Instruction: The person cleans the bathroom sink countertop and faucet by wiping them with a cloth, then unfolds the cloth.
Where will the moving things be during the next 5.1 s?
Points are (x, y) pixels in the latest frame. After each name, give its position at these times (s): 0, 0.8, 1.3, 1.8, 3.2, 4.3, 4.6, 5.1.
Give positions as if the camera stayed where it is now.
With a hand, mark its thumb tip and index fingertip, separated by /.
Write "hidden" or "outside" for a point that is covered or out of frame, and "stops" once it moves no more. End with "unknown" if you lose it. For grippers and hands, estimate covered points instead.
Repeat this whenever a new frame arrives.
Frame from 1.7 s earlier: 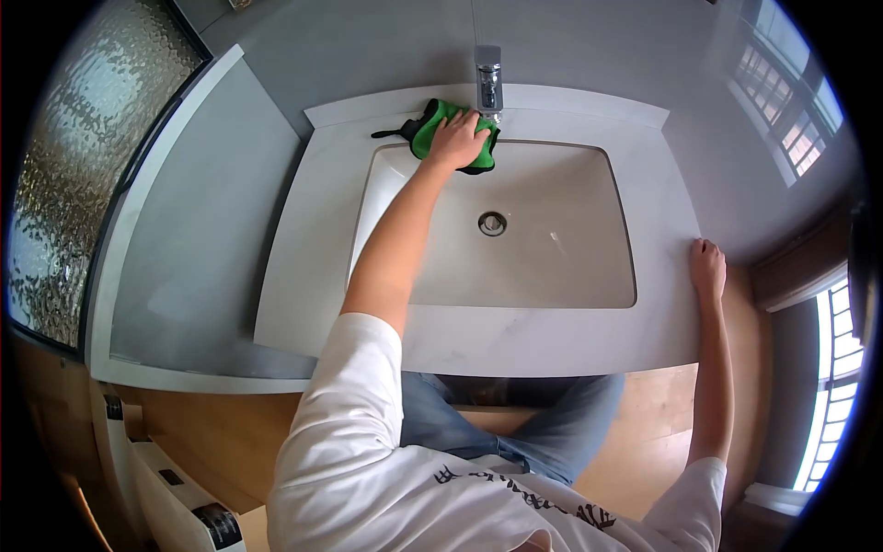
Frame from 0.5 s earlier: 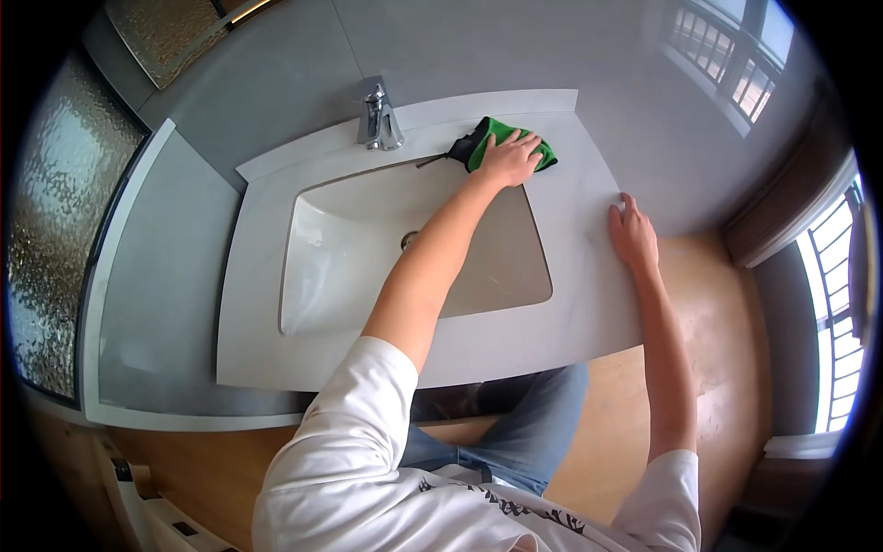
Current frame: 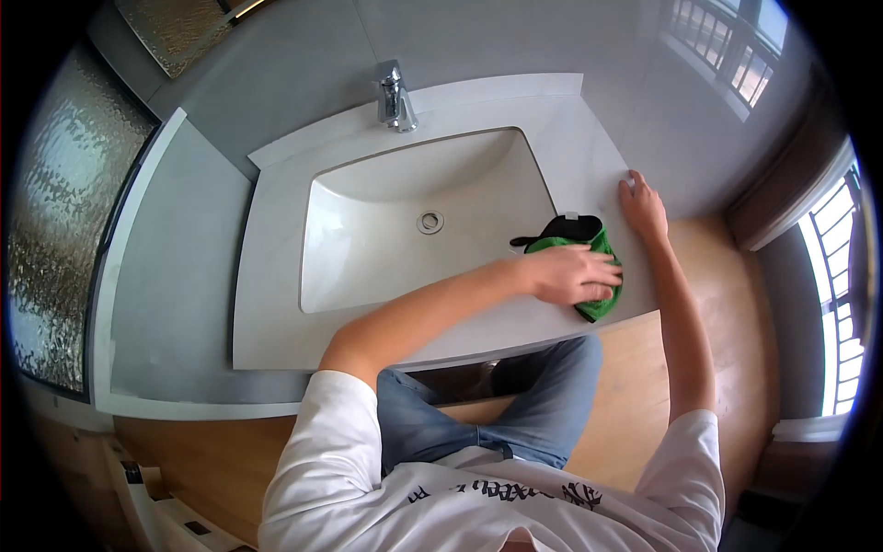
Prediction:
green and black cleaning cloth: (575, 261) (560, 158) (533, 313) (329, 352) (304, 202) (344, 334) (510, 325) (500, 322)
left hand: (603, 302)/(617, 278) (601, 161)/(589, 132) (571, 377)/(595, 325) (360, 359)/(343, 320) (318, 182)/(289, 159) (366, 340)/(361, 304) (554, 350)/(554, 301) (546, 329)/(519, 276)

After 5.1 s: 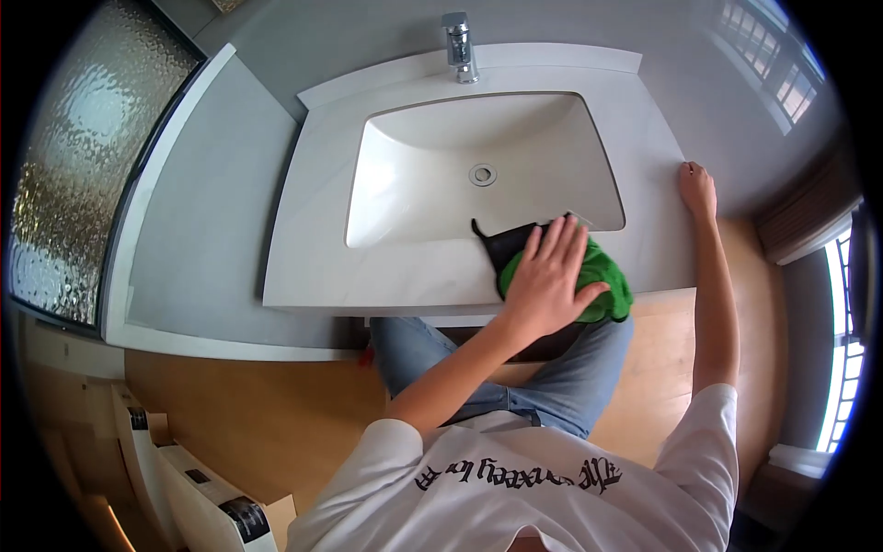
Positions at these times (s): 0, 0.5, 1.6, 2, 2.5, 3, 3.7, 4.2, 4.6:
green and black cleaning cloth: (559, 272) (401, 277) (589, 256) (493, 270) (574, 259) (558, 266) (625, 164) (612, 118) (622, 233)
left hand: (603, 284)/(582, 228) (419, 266)/(404, 237) (624, 239)/(605, 234) (522, 255)/(502, 231) (602, 233)/(585, 235) (592, 335)/(596, 274) (657, 175)/(641, 137) (640, 127)/(619, 95) (617, 286)/(640, 247)

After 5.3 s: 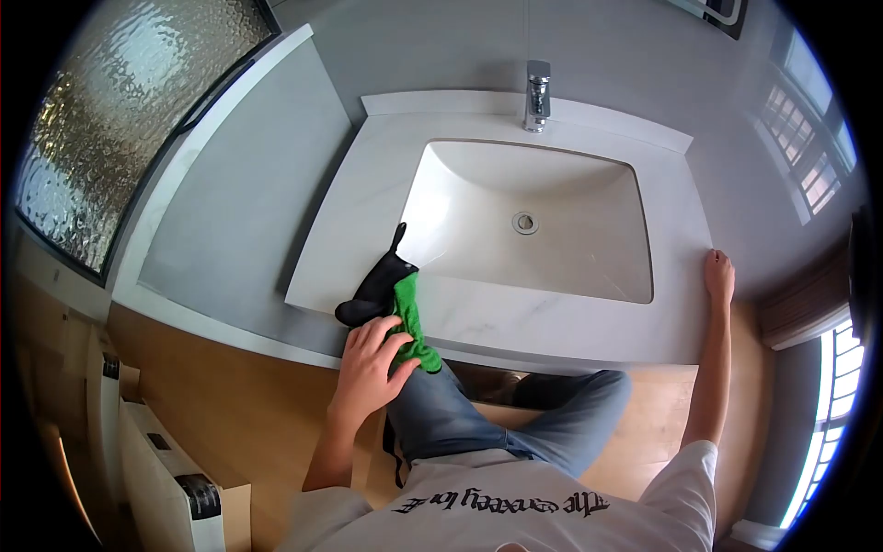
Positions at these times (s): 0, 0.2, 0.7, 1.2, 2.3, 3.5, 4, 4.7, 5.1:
green and black cleaning cloth: (389, 308) (385, 306) (356, 182) (391, 150) (387, 216) (510, 153) (613, 167) (671, 319) (555, 354)
left hand: (415, 359)/(406, 343) (411, 343)/(406, 316) (377, 171)/(357, 157) (416, 144)/(401, 130) (409, 230)/(405, 192) (532, 149)/(524, 132) (639, 166)/(630, 155) (664, 362)/(683, 346) (549, 401)/(585, 375)

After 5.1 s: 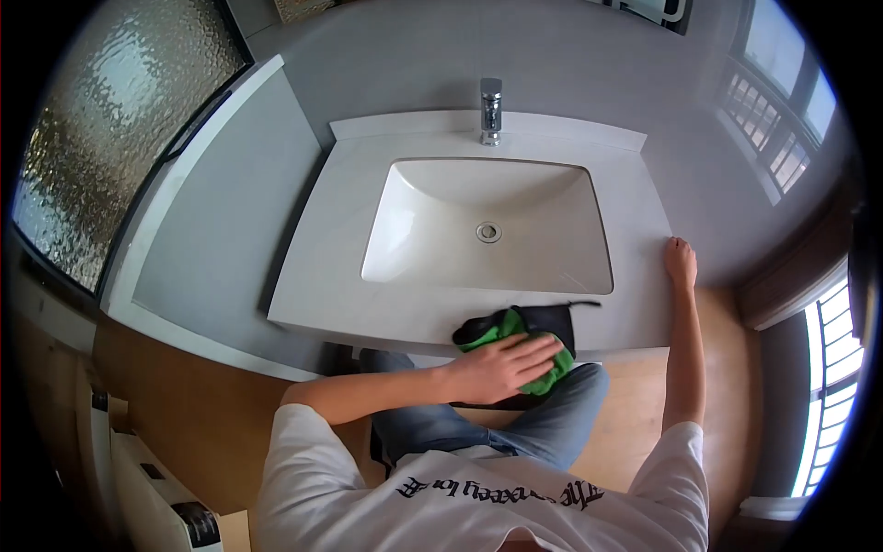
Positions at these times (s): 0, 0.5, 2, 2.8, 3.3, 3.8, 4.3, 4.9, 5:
green and black cleaning cloth: (520, 346) (379, 314) (375, 303) (566, 304) (363, 311) (341, 252) (370, 173) (456, 165) (470, 163)
left hand: (520, 391)/(551, 363) (404, 333)/(399, 297) (406, 290)/(394, 279) (604, 293)/(584, 293) (391, 321)/(378, 283) (374, 247)/(350, 217) (393, 164)/(385, 147) (477, 157)/(474, 141) (487, 158)/(483, 144)

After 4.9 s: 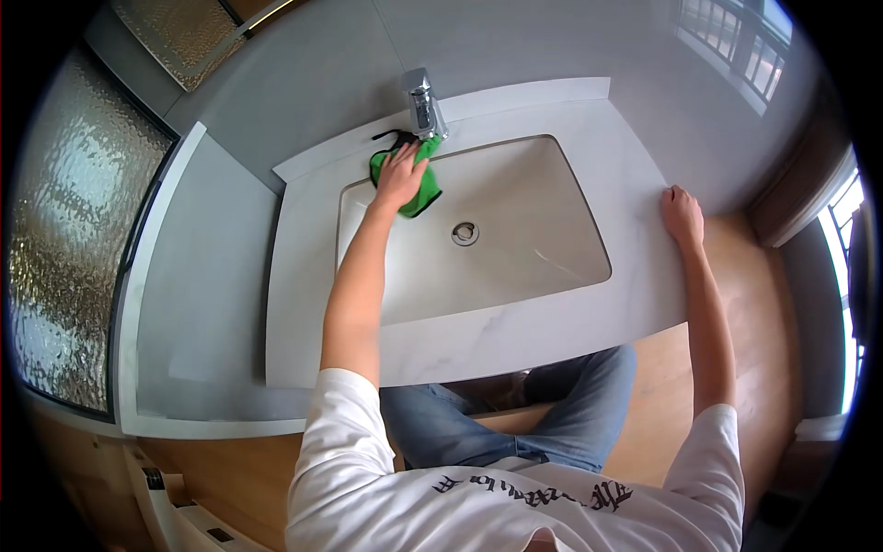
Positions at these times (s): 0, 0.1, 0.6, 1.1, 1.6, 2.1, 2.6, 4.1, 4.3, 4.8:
green and black cleaning cloth: (407, 174) (420, 167) (491, 148) (566, 144) (637, 277) (576, 136) (592, 143) (411, 358) (450, 356) (311, 362)
left hand: (426, 159)/(419, 142) (437, 157)/(430, 142) (510, 147)/(504, 128) (588, 142)/(590, 132) (645, 308)/(656, 295) (603, 136)/(595, 116) (629, 147)/(614, 123) (455, 375)/(449, 347) (502, 377)/(489, 344) (321, 347)/(312, 325)

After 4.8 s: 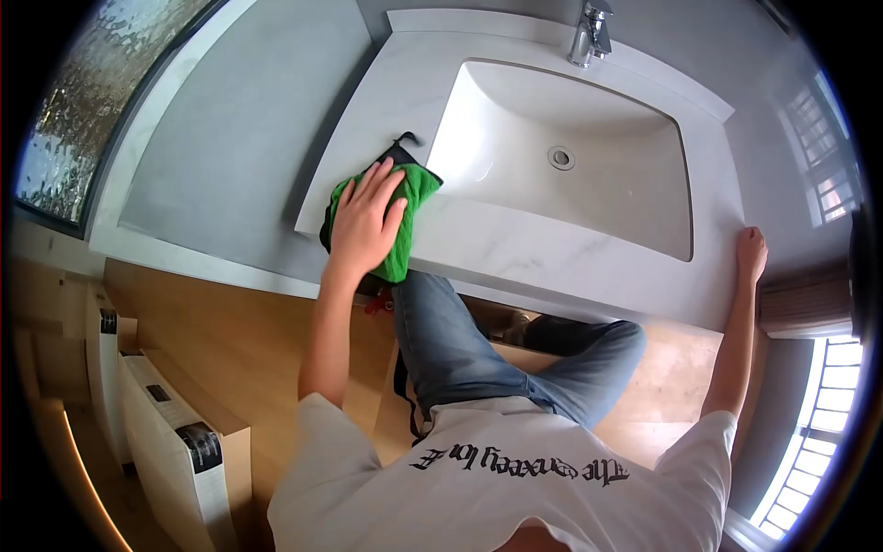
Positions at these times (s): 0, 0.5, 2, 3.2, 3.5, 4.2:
green and black cleaning cloth: (378, 214) (397, 186) (788, 195) (760, 257) (811, 275) (735, 271)
left hand: (400, 200)/(399, 172) (453, 191)/(439, 157) (811, 138)/(804, 130) (756, 246)/(759, 241) (829, 229)/(831, 220) (745, 216)/(746, 213)
right hand: (749, 227)/(747, 230) (738, 224)/(737, 216) (842, 213)/(845, 207) (791, 272)/(795, 267) unknown

